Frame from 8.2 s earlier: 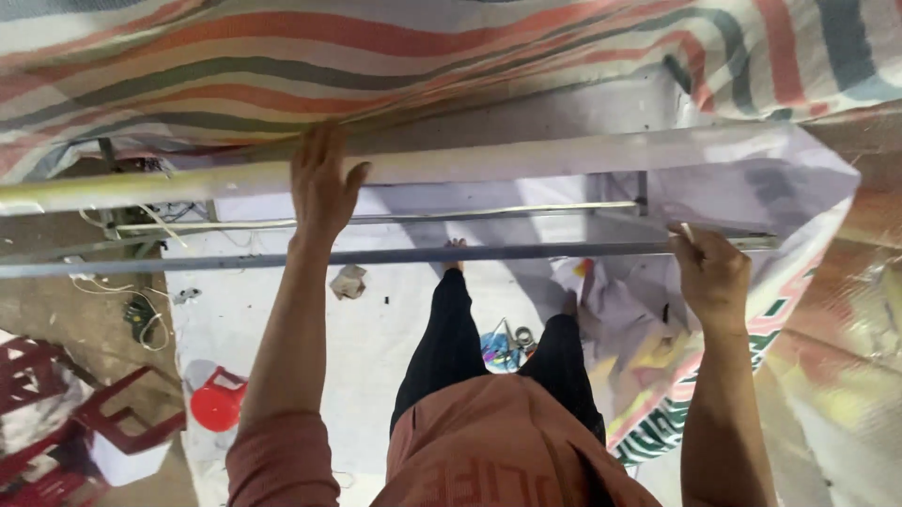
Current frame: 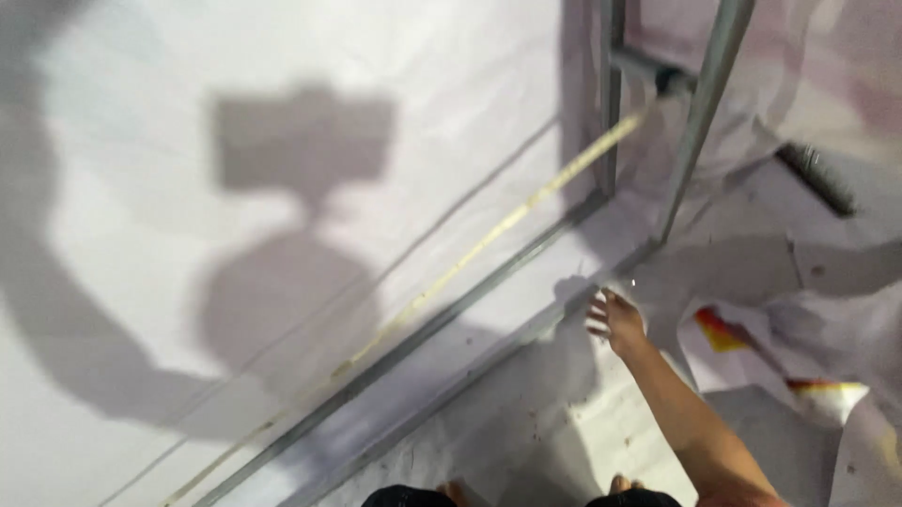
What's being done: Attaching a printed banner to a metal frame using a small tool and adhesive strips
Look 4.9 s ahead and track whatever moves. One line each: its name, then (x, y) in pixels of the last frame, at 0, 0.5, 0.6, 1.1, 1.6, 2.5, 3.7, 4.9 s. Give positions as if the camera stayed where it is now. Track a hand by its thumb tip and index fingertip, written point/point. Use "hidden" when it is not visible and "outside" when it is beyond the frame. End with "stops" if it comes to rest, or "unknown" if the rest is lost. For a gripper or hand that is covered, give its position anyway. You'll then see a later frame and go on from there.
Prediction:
large white printed banner: (352, 183) (352, 183) (352, 183) (352, 183) (352, 183) (159, 135) (171, 169) (211, 176)
small metal tweezers: (630, 289) (613, 258) (608, 256) hidden hidden outside (96, 16) outside
right hand: (607, 291)/(600, 290) (581, 263)/(566, 259) (576, 257)/(556, 255) (557, 266)/(544, 263) outside outside outside outside

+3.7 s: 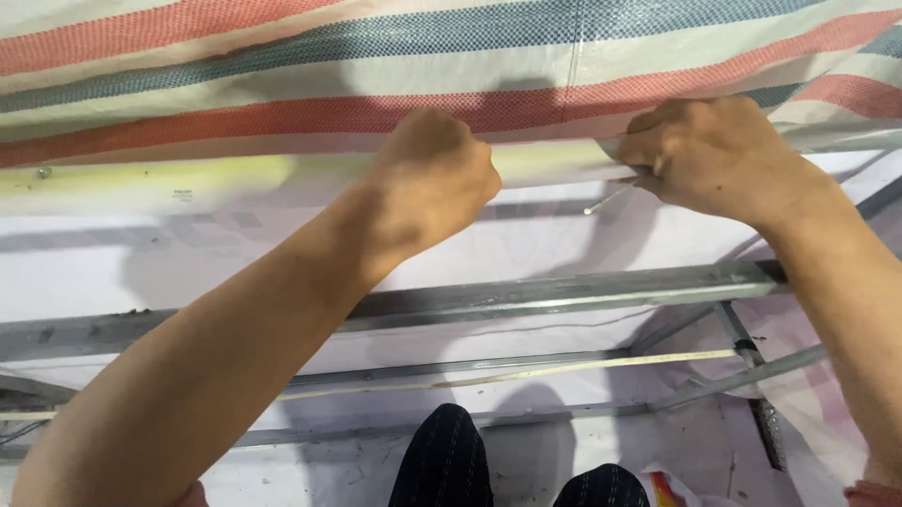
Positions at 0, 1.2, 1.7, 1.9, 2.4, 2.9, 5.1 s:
large white printed banner: (521, 225) (530, 239) (488, 228) (465, 234) (479, 238) (482, 237) hidden
small metal tweezers: (615, 196) (649, 96) (563, 148) (557, 149) (555, 160) (549, 175) hidden
left hand: (431, 177)/(431, 215) (447, 192)/(450, 224) (497, 146)/(449, 130) (477, 155)/(444, 141) (459, 145)/(465, 153) (459, 154)/(472, 143) unknown
right hand: (629, 162)/(649, 170) (619, 139)/(629, 132) (566, 162)/(590, 130) (565, 158)/(593, 127) (555, 167)/(607, 136) (564, 169)/(605, 138) unknown

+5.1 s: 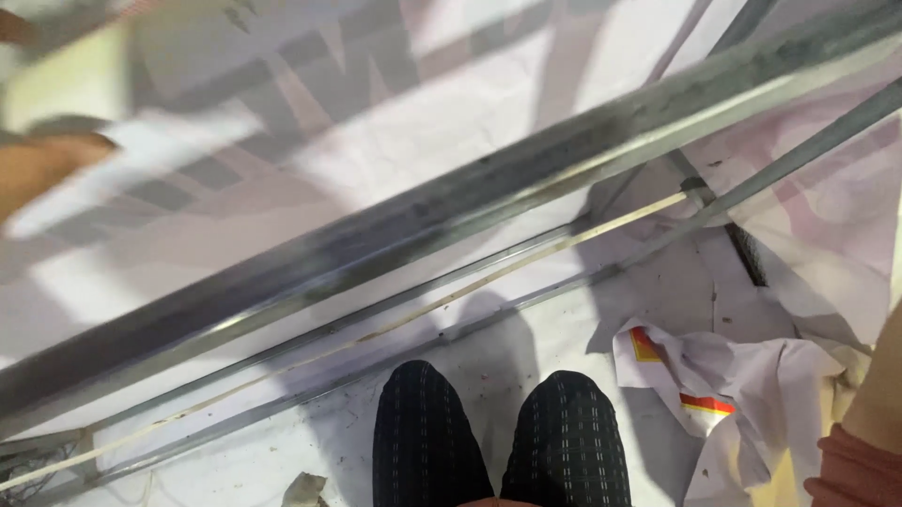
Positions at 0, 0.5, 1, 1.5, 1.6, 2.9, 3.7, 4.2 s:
small metal tweezers: hidden hidden hidden (687, 238) (680, 240) (498, 287) (498, 296) (502, 285)
long cream-colored strip: (374, 335) (374, 335) (384, 275) (383, 300) (374, 312) (349, 349) (369, 341) (363, 331)

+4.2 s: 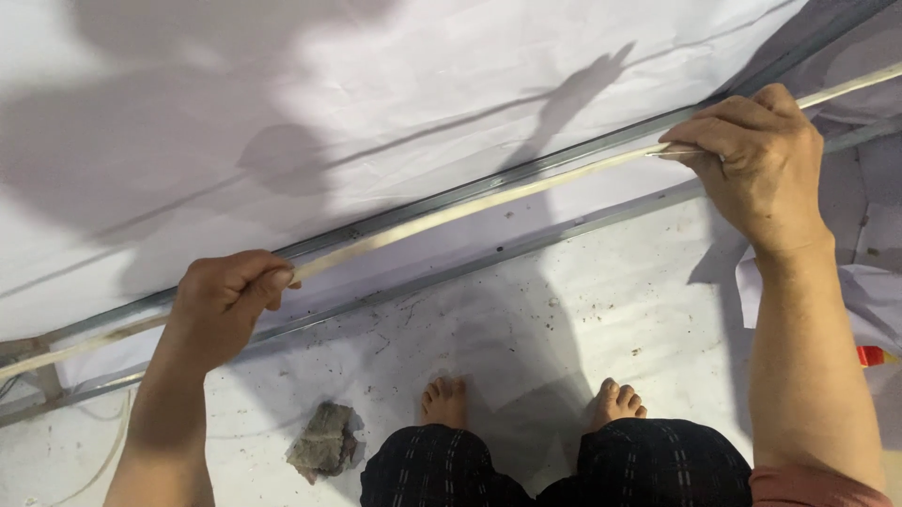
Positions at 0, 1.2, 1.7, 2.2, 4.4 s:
long cream-colored strip: (395, 232) (590, 174) (546, 194) (539, 198) (425, 271)
left hand: (281, 271)/(294, 284) (519, 206)/(518, 187) (448, 265)/(448, 223) (447, 257)/(447, 220) (423, 405)/(419, 354)
right hand: (660, 142)/(671, 133) outside unknown

